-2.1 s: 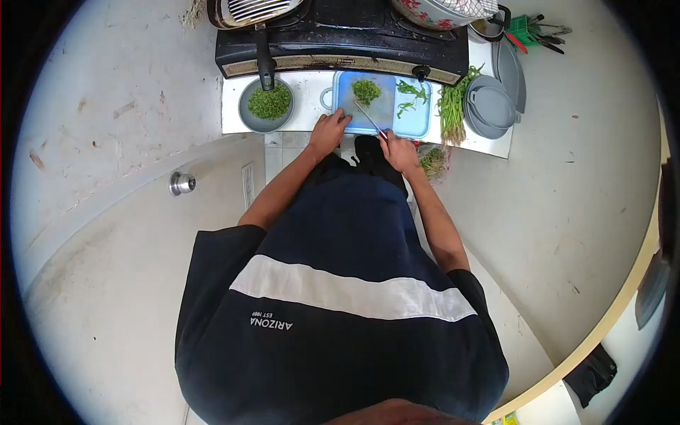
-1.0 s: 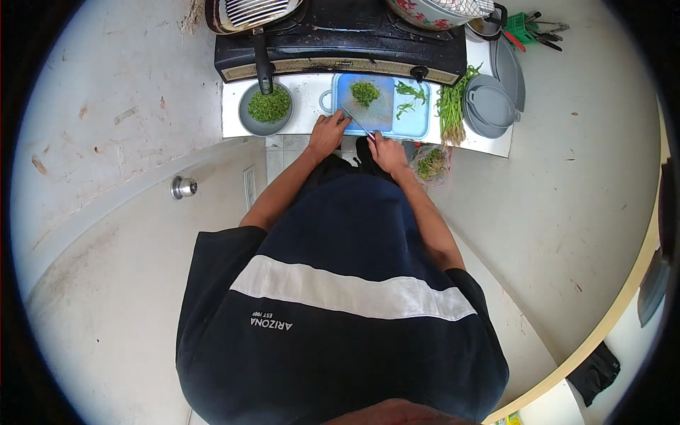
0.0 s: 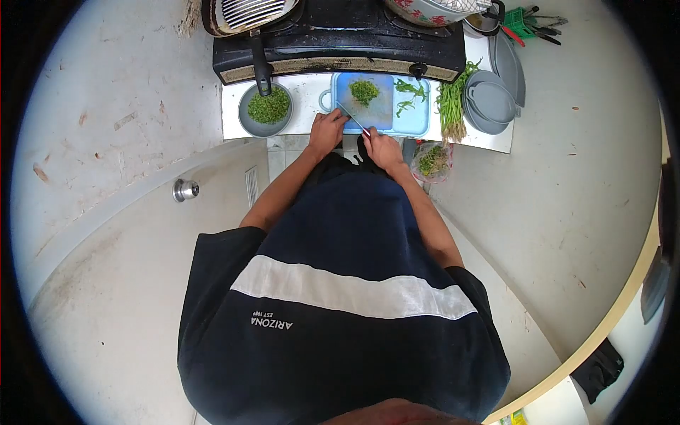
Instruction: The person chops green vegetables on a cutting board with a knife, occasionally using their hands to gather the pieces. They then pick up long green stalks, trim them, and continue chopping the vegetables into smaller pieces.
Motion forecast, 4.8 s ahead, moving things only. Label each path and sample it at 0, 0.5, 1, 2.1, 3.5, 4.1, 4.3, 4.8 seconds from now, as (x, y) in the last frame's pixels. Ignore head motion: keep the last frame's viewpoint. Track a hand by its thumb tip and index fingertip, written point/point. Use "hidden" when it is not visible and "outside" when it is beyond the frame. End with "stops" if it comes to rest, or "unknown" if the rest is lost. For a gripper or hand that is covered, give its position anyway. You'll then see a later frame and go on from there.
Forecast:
left hand: (342, 125)/(348, 119) (343, 121)/(346, 118) (341, 125)/(345, 121) (343, 116)/(348, 112) stops

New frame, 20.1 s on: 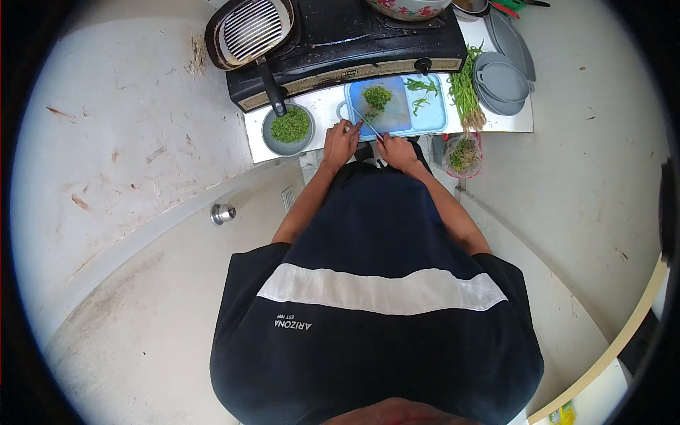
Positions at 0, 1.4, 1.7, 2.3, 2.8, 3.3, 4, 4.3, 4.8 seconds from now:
red-handled kitchen knife: (375, 131) (388, 123) (394, 130) (398, 133) (438, 137) (465, 156) (465, 144) stops
left hand: (357, 135)/(362, 123) (371, 122)/(375, 106) (367, 126)/(374, 107) (365, 121)/(368, 100) (406, 113)/(406, 107) (429, 101)/(426, 97) (424, 101)/(423, 97) (427, 106)/(427, 102) (423, 107)/(423, 103)
right hand: (377, 142)/(386, 141) (391, 135)/(400, 133) (398, 142)/(404, 138) (402, 146)/(409, 144) (437, 151)/(442, 154) (463, 164)/(465, 169) (464, 153)/(466, 156) stops

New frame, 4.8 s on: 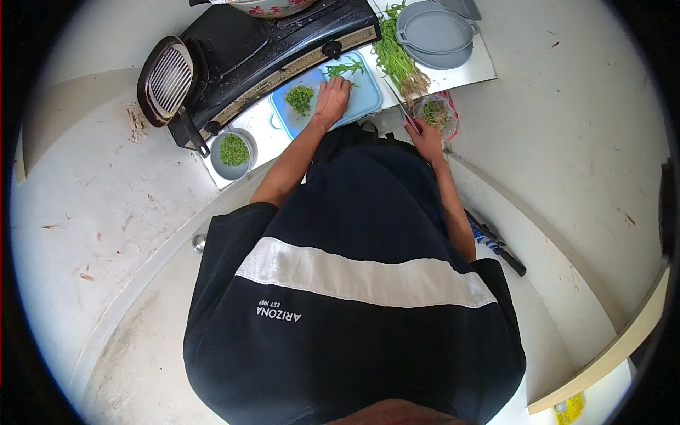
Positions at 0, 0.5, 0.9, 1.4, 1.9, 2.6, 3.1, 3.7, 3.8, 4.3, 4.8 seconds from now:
red-handled kitchen knife: (405, 113) (398, 103) (349, 76) (308, 94) (296, 111) (315, 131) stops
small leafy green stalk: (352, 85) (345, 88) (341, 100) (308, 125) (291, 137) (287, 127) (294, 127) stops
left hand: (348, 91)/(348, 87) (342, 86)/(342, 83) (342, 105)/(337, 97) (308, 125)/(304, 119) (290, 143)/(292, 139) (283, 129)/(283, 126) (294, 131)/(293, 129) stops
right hand: (405, 123)/(411, 125) (393, 116)/(401, 117) (346, 102)/(347, 97) (310, 123)/(310, 122) (291, 137)/(294, 134) (320, 141)/(333, 143) (326, 141)/(337, 137) (327, 139)/(340, 135) (323, 139)/(336, 135) stops

